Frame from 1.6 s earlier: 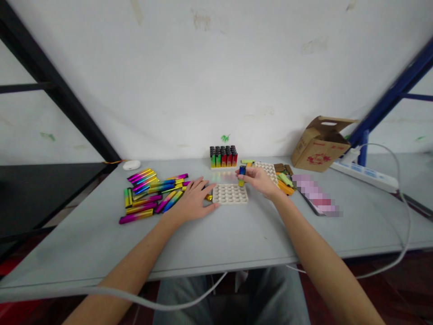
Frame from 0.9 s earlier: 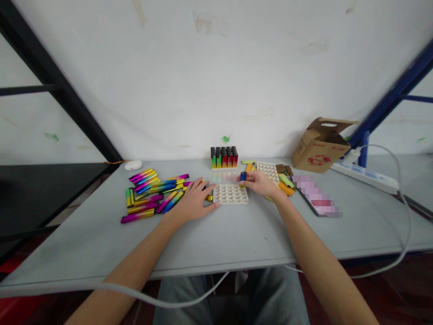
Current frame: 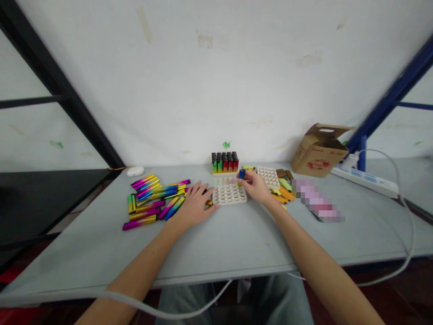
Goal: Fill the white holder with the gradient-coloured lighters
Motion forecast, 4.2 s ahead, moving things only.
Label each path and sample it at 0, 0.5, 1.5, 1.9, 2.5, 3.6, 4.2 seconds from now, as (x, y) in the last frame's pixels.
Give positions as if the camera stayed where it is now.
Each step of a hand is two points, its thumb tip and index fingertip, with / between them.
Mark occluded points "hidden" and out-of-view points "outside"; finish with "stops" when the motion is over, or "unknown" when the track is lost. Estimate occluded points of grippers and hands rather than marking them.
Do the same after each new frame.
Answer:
green-gold gradient lighter: (209, 202) (209, 202) (209, 202) (209, 202) (206, 200) (211, 191) (225, 197)
left hand: (217, 205)/(215, 189) (218, 205)/(216, 189) (218, 205)/(216, 190) (218, 205)/(216, 190) (213, 202)/(210, 185) (214, 193)/(212, 185) (215, 188)/(214, 179)
right hand: (239, 181)/(236, 177) (236, 180)/(238, 176) (236, 181)/(242, 185) (237, 184)/(239, 183) (238, 183)/(237, 170) (223, 189)/(225, 187) (222, 204)/(221, 201)

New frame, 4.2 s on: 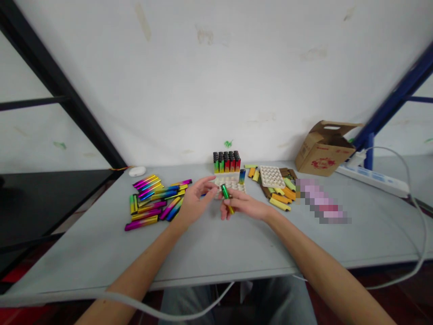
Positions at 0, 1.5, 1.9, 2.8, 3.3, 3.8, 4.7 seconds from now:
green-gold gradient lighter: (227, 198) (244, 186) (244, 187) (243, 186) (243, 186) (239, 188) (243, 179)
left hand: (217, 188)/(216, 179) (215, 192)/(217, 196) (215, 192)/(216, 200) (215, 193)/(217, 199) (215, 193)/(217, 199) (214, 193)/(216, 200) (222, 208)/(225, 195)
right hand: (224, 204)/(223, 201) (246, 169)/(238, 182) (243, 171)/(243, 190) (240, 177)/(242, 190) (240, 177)/(241, 191) (242, 176)/(233, 188) (244, 182)/(242, 178)

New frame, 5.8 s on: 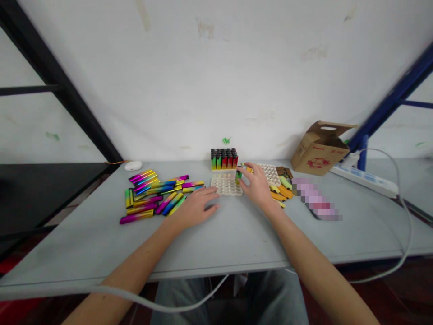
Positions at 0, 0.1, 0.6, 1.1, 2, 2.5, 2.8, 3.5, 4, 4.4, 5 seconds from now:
blue-gold gradient lighter: hidden hidden hidden hidden (199, 190) (212, 186) (222, 192) (243, 181) stops
left hand: (218, 205)/(221, 198) (217, 206)/(221, 198) (216, 207)/(223, 198) (215, 200)/(219, 194) (198, 193)/(201, 188) (209, 188)/(215, 185) (215, 193)/(222, 185) (206, 185)/(210, 187) (207, 186)/(210, 188) stops
right hand: (241, 178)/(237, 169) (241, 178)/(237, 168) (228, 192)/(221, 185) (227, 197)/(219, 189) (224, 199)/(221, 189) (220, 198)/(217, 181) (216, 198)/(213, 195) (246, 165)/(244, 187) (243, 168)/(245, 186) (239, 174)/(241, 187) (239, 173)/(240, 187)

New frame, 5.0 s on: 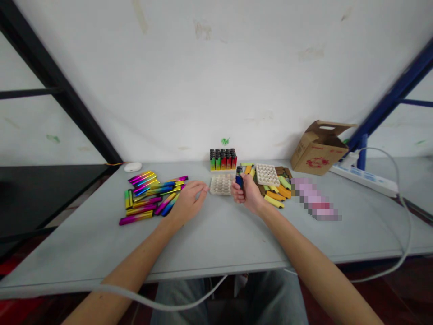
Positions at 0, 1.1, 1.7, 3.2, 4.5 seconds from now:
blue-gold gradient lighter: (239, 182) (244, 173) (239, 178) stops
magenta-gold gradient lighter: (192, 185) (192, 185) (192, 185) (192, 185) (206, 188)
left hand: (207, 188)/(211, 190) (216, 208)/(219, 193) (216, 206)/(220, 196) (218, 204)/(221, 194) (200, 190)/(210, 185)
right hand: (238, 174)/(239, 187) (244, 168)/(240, 169) (239, 181)/(237, 176) (240, 180)/(236, 171) (223, 196)/(218, 186)

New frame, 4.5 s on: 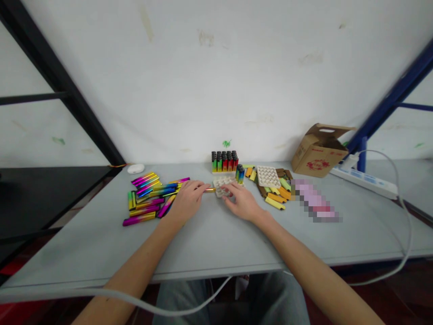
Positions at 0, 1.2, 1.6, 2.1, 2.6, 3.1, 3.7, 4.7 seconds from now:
magenta-gold gradient lighter: (209, 190) (239, 184) (245, 184) (242, 185) (242, 185) (242, 184) (241, 184) (241, 189)
left hand: (202, 191)/(212, 187) (221, 212)/(225, 194) (215, 206)/(219, 192) (214, 205)/(216, 190) (215, 205)/(216, 189) unknown
right hand: (225, 198)/(220, 188) (237, 184)/(234, 186) (244, 172)/(247, 188) (240, 177)/(243, 189) (240, 177)/(242, 189) (241, 175)/(242, 189) (238, 178)/(240, 189) (241, 179)/(241, 195)

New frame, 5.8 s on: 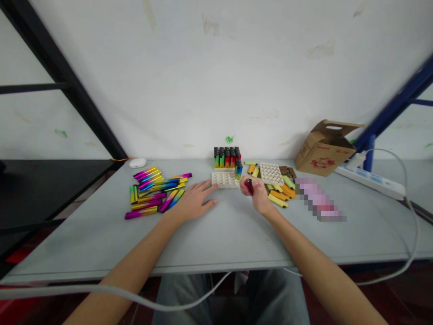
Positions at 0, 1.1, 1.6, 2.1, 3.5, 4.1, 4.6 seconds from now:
magenta-gold gradient lighter: (249, 186) (248, 187) (246, 171) (243, 175) (240, 175) stops
left hand: (216, 201)/(218, 186) (216, 200)/(218, 185) (216, 200)/(218, 186) (217, 200)/(219, 186) (217, 201)/(218, 185) (181, 180)/(176, 175) (177, 181)/(179, 178)
right hand: (254, 178)/(248, 194) (252, 183)/(244, 195) (243, 172)/(242, 169) (240, 177)/(238, 173) (239, 181)/(236, 170) (226, 201)/(221, 201) (226, 200)/(221, 200)

